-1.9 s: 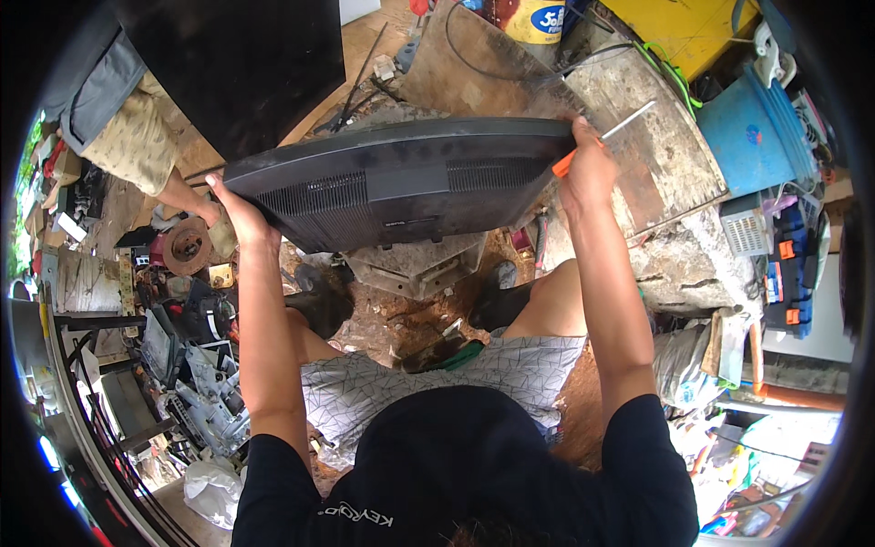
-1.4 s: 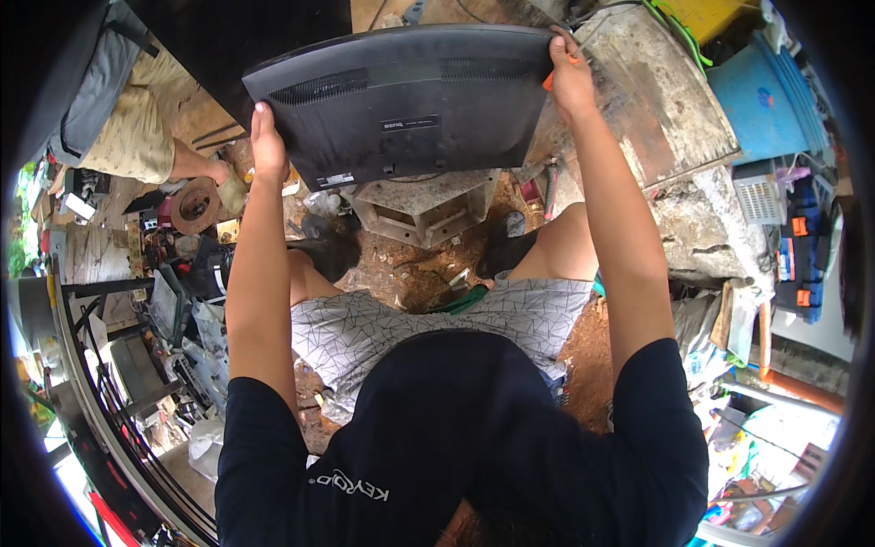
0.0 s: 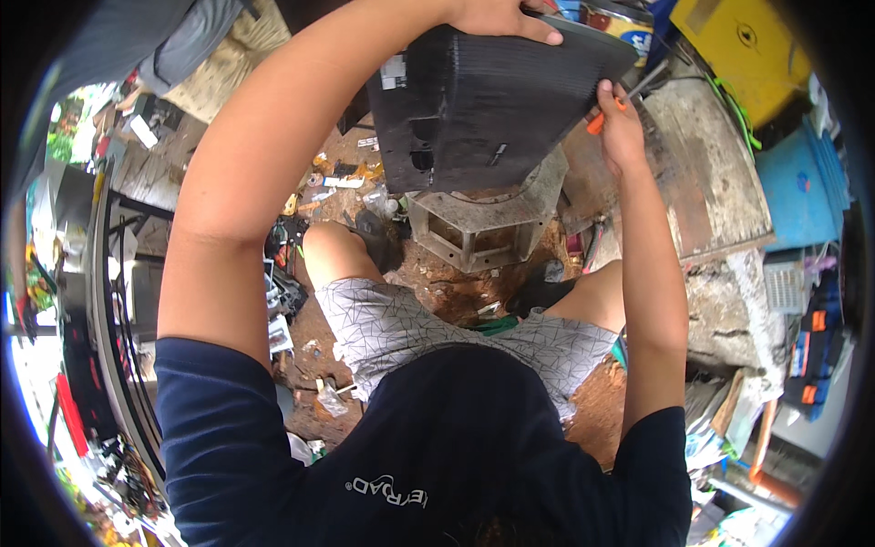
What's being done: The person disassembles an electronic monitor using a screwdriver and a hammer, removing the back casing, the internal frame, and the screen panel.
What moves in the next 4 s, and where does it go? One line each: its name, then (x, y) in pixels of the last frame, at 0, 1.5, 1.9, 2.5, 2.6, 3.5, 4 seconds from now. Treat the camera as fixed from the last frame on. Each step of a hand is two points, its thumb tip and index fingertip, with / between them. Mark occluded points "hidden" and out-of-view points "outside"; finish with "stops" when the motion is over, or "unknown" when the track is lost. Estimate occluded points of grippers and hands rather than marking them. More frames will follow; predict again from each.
black flat-screen monitor: (485, 109) (476, 83) (460, 79) (514, 90) (525, 94) (429, 79) (411, 80)
orange-handled screwdriver: (622, 101) (622, 74) (594, 61) (657, 102) (651, 114) hidden hidden
claw hammer with red and black grip: (591, 249) (591, 249) (591, 249) (591, 249) (591, 249) (591, 249) (581, 267)
left hand: (544, 35)/(507, 15) (395, 40)/(405, 35) (351, 33)/(376, 33) (402, 14)/(417, 20) (408, 11)/(415, 19) outside outside
right hand: (607, 79)/(596, 76) (606, 56)/(597, 49) (579, 39)/(573, 34) (642, 72)/(644, 71) (636, 84)/(643, 86) (630, 322)/(638, 320) (575, 277)/(566, 276)

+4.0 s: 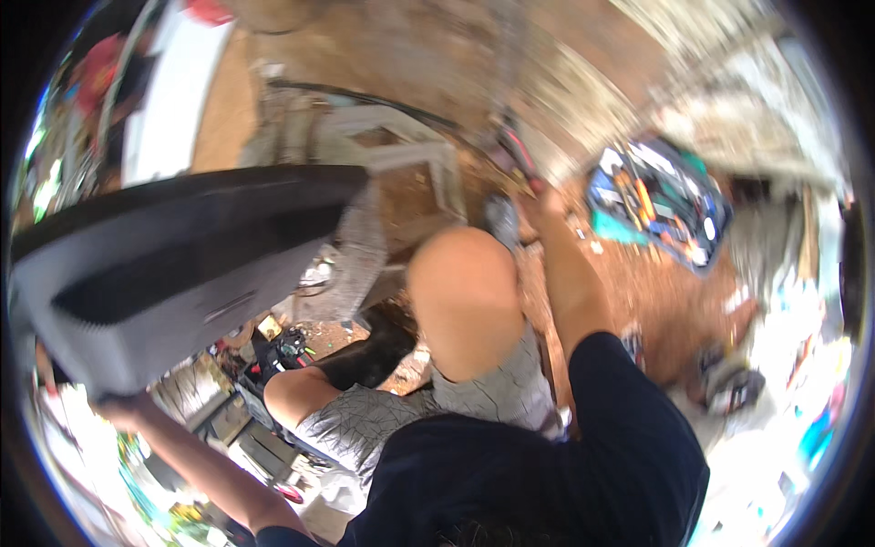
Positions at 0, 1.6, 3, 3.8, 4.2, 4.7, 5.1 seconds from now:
black flat-screen monitor: (185, 267) (154, 348) (158, 333) (159, 314) (170, 313) (145, 392) (167, 393)
left hand: (86, 382)/(88, 363) (96, 361)/(99, 342) (90, 346)/(100, 325) (101, 340)/(108, 326) (112, 346)/(117, 331) (116, 383)/(107, 377) (139, 391)/(122, 367)

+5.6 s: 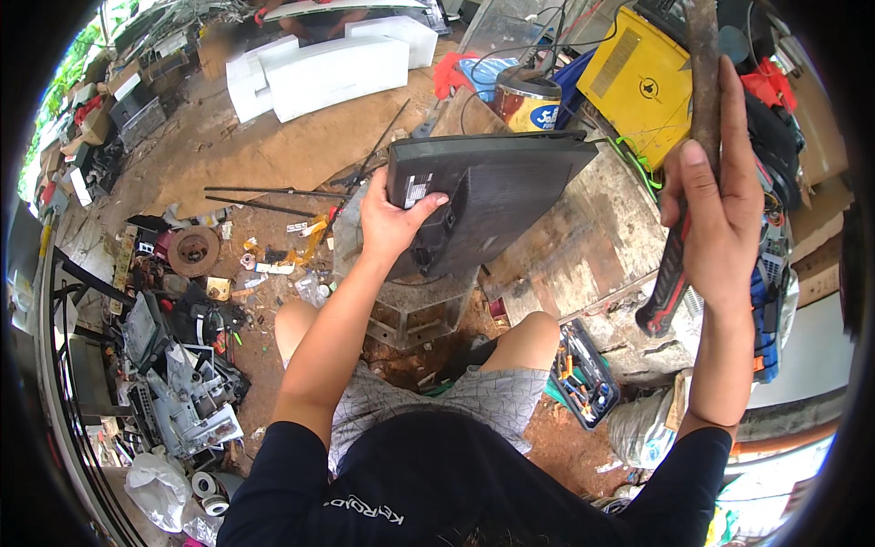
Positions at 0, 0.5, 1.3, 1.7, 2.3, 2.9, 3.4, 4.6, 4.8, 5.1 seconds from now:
black flat-screen monitor: (481, 198) (472, 196) (477, 200) (476, 201) (476, 199) (453, 188) (470, 195) (475, 208) stops
claw hammer with red and black grip: (697, 144) (705, 115) (620, 147) (548, 181) (590, 423) (544, 447) (543, 371) hidden hidden hidden
black plastic monitor bezel: hidden hidden hidden hidden hidden hidden hidden (554, 146) (556, 144) (476, 144)
left hand: (441, 196)/(411, 171) (438, 192)/(411, 175) (442, 205)/(412, 185) (441, 209)/(413, 187) (435, 216)/(407, 196) (380, 191)/(362, 185) (410, 214)/(389, 200) (554, 152)/(523, 162) (562, 145)/(525, 166) (524, 133)/(478, 150)
right hand: (686, 151)/(708, 80) (693, 116)/(699, 36) (613, 182)/(612, 96) (566, 216)/(552, 133) (581, 396)/(597, 378) (520, 433)/(523, 431) (523, 394)/(530, 379) (490, 199)/(534, 157) (497, 196)/(535, 159) (501, 198)/(528, 161)

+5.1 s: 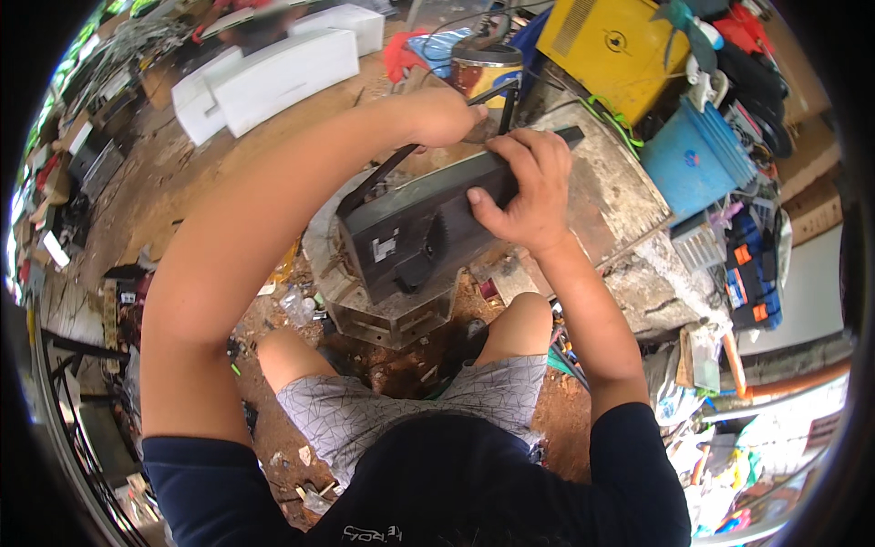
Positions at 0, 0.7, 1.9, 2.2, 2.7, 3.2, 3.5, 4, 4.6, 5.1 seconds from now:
black flat-screen monitor: (444, 219) (466, 227) (377, 258) (396, 276) (473, 304) (457, 278) (440, 226) (448, 265) (426, 267) (428, 268)
black plastic monitor bezel: (435, 134) (451, 182) (435, 164) (439, 154) (465, 174) (456, 154) (405, 127) (415, 180) (332, 184) (194, 197)
left hand: (488, 113)/(439, 139) (501, 125)/(464, 129) (311, 142)/(352, 154) (297, 137)/(346, 152) (344, 170)/(352, 172) (386, 121)/(389, 164) (325, 72)/(328, 123) (429, 204)/(403, 216) (329, 119)/(330, 146) (82, 187)/(103, 194)
right hand: (472, 196)/(498, 148) (473, 220)/(504, 162) (366, 255)/(395, 203) (395, 293)/(434, 246) (447, 395)/(499, 352) (528, 265)/(556, 228) (548, 253)/(554, 197) (537, 296)/(536, 272) (534, 299)/(525, 297) (521, 283)/(544, 273)

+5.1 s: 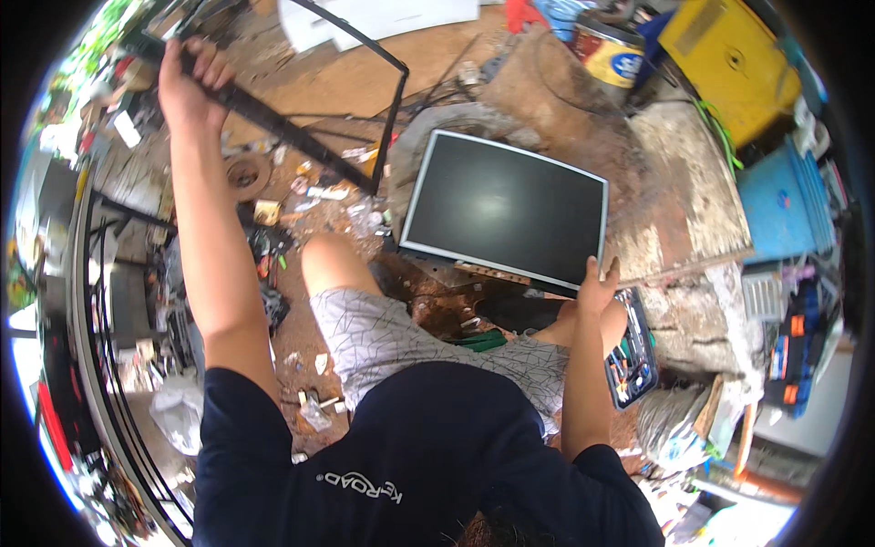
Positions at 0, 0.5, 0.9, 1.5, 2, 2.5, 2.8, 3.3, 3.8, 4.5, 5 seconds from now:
black plastic monitor bezel: (287, 82) (188, 221) (263, 267) (204, 150) stops
left hand: (174, 40)/(195, 47) (118, 193)/(137, 193) (209, 272)/(218, 267) (97, 156)/(77, 188) (436, 237)/(422, 197) (425, 226)/(404, 217) (442, 253)/(406, 204) (443, 259)/(412, 204) stops
right hand: (592, 257)/(616, 257) (589, 263)/(609, 250) (579, 263)/(598, 251) (580, 270)/(600, 257) (593, 277)/(612, 269) (588, 251)/(606, 251) (587, 253)/(605, 252) (492, 304)/(502, 279) (483, 313)/(509, 280) (474, 314)/(507, 277) (470, 312)/(503, 276)

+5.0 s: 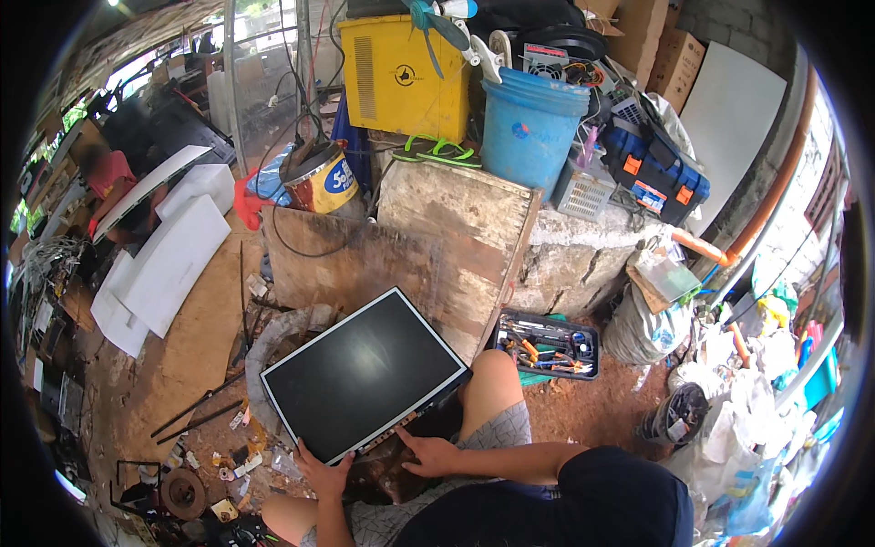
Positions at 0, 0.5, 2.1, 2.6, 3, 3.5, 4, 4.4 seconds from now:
left hand: (351, 455)/(296, 439) (351, 456)/(297, 440) (312, 457)/(308, 455) (286, 422)/(268, 424) (283, 421)/(278, 422) (311, 425)/(277, 420) (342, 464)/(295, 443) (332, 464)/(329, 462)
right hand: (407, 465)/(400, 423) (409, 465)/(400, 424) (420, 459)/(407, 419) (438, 331)/(450, 311) (439, 334)/(435, 337) (433, 334)/(429, 335) (441, 356)/(448, 328) (419, 406)/(387, 378)

